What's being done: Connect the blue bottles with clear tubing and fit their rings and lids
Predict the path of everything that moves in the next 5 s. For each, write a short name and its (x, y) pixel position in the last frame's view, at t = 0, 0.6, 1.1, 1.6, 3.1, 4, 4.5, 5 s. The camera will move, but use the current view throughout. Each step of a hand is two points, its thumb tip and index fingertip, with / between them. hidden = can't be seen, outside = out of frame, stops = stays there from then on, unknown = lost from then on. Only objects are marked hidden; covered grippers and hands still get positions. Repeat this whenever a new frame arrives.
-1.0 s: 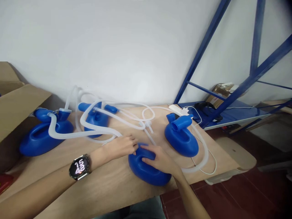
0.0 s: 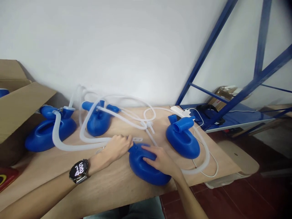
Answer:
blue plastic bottle with handle: (149, 165) (150, 167) (149, 167) (146, 168) (134, 156) stops
blue plastic bottle with handle: (99, 122) (99, 122) (99, 122) (99, 122) (99, 122) (92, 119) (89, 117) (78, 120)
clear tube with cap: (84, 125) (105, 118) (113, 117) (113, 117) (112, 110) (98, 103) (199, 56) (140, 86)
white ring: hidden (127, 146) (126, 148) (113, 162) hidden (95, 151) stops
left hand: (131, 139)/(127, 141) (130, 130)/(134, 125) (130, 149)/(122, 158) (115, 159)/(102, 171) (109, 148)/(108, 136) unknown
right hand: (144, 158)/(140, 146) (146, 161)/(141, 148) (144, 164)/(139, 151) (142, 169)/(137, 156) (133, 115)/(131, 112) (115, 112)/(106, 113) (219, 94)/(243, 78) (131, 112)/(132, 109)

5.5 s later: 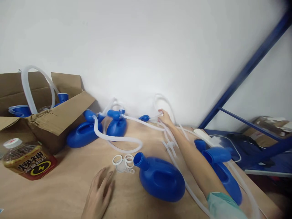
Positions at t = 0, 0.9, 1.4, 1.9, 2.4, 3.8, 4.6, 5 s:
blue funnel cup with hook: (145, 118) (139, 135) (130, 161) (126, 188) (128, 196) (143, 192) (115, 175) (117, 186)
clear tube with cap: (162, 99) (187, 104) (186, 189) (196, 177) (198, 180) (196, 181) (193, 169) (199, 179)
white ring: hidden (126, 132) (115, 165) (112, 187) (118, 185) (116, 170) hidden hidden
clear lid with tab: hidden (122, 132) (111, 163) (108, 188) (115, 186) hidden hidden (114, 168)
left hand: (110, 183)/(111, 172) (126, 143)/(121, 130) (123, 159)/(119, 149) (117, 186)/(117, 173) (118, 182)/(121, 175) (115, 169)/(111, 182) (114, 171)/(108, 163) (111, 180)/(106, 169)

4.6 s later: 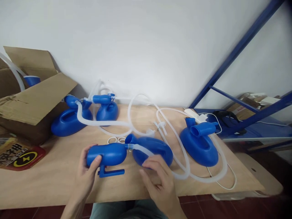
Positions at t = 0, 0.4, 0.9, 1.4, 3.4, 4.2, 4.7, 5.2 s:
blue funnel cup with hook: (107, 156) (110, 165) (114, 165) (117, 167) hidden (118, 167) (155, 150) (154, 140)
clear tube with cap: (180, 143) (185, 151) (185, 150) (185, 149) (138, 96) (160, 111) (164, 107) (153, 97)
left hand: (104, 153)/(98, 146) (101, 161)/(97, 152) (108, 167)/(99, 154) (114, 174)/(101, 160) unknown
right hand: (136, 170)/(135, 163) (138, 161)/(129, 161) (137, 158)/(139, 167) (140, 155)/(142, 164) (152, 127)/(151, 133) (153, 125)/(154, 120) (156, 123)/(156, 116) (150, 124)/(147, 119)

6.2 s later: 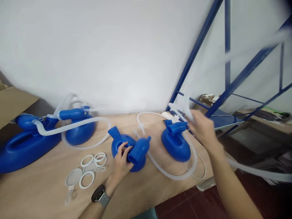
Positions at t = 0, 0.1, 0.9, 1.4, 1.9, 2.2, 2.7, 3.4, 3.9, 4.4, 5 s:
blue plastic bottle with handle: (126, 150) (126, 150) (126, 150) (126, 150) (126, 150) (126, 150) (126, 150) (126, 150) (126, 150) (126, 150) (122, 142)
blue funnel cup with hook: (139, 151) (140, 149) (141, 145) (140, 146) (140, 146) (140, 145) (140, 146) (139, 141) (139, 142) (130, 138) (126, 137)
clear tube with cap: (237, 109) (274, 116) (167, 88) (194, 107) (243, 165) (235, 156) (237, 144) (218, 137) (198, 156) (205, 164) (205, 164)
left hand: (129, 156)/(132, 147) (130, 154)/(133, 145) (131, 150)/(134, 143) (131, 150)/(133, 143) (131, 150)/(133, 144) (131, 150)/(133, 144) (131, 150)/(133, 143) (130, 147)/(132, 143) (130, 148)/(132, 143) (123, 146)/(125, 141) (122, 145)/(121, 137)
right hand: (187, 118)/(184, 111) (177, 125)/(176, 119) (165, 142)/(165, 138) (183, 150)/(189, 138) (206, 164)/(203, 164) (181, 163)/(183, 164) (179, 161)/(180, 159) (164, 134)/(164, 131) (156, 140)/(155, 135) unknown

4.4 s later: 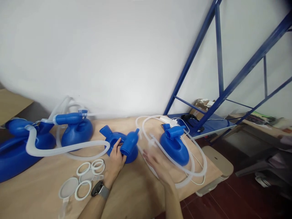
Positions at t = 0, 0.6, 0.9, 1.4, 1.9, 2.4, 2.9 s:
blue plastic bottle with handle: (120, 145) (123, 147) (122, 150) (128, 139) (132, 131) stops
blue funnel cup with hook: (130, 144) (125, 142) (123, 143) (131, 131) (138, 128) stops
white ring: (83, 168) (83, 168) (83, 168) (83, 168) (83, 168) (89, 163) (100, 158)
white ring: (83, 190) (83, 190) (83, 190) (83, 190) (83, 190) (88, 176) (104, 171)
clear lid with tab: (69, 188) (69, 188) (69, 188) (69, 188) (68, 188) (84, 180) (96, 173)
white ring: (97, 164) (97, 164) (97, 164) (97, 164) (97, 164) (95, 165) (110, 160)
white ring: (99, 168) (99, 168) (99, 168) (99, 168) (99, 168) (101, 170) (116, 170)
clear lid with tab: (87, 176) (87, 176) (87, 176) (87, 176) (87, 176) (94, 173) (108, 168)
left hand: (122, 151)/(124, 146) (120, 150)/(120, 143) (117, 151)/(117, 147) (123, 149)/(124, 144) (75, 190)/(70, 175) (91, 179)/(89, 164) (41, 159)/(45, 155)

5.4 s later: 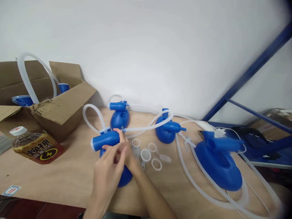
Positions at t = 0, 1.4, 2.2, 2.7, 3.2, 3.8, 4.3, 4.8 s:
blue plastic bottle with handle: hidden (111, 161) (119, 166) (120, 165) (120, 164) (120, 165) (121, 166) (123, 163)
left hand: (124, 145)/(122, 141) (150, 146)/(146, 144) (104, 136)/(112, 128) (107, 130)/(109, 132) unknown

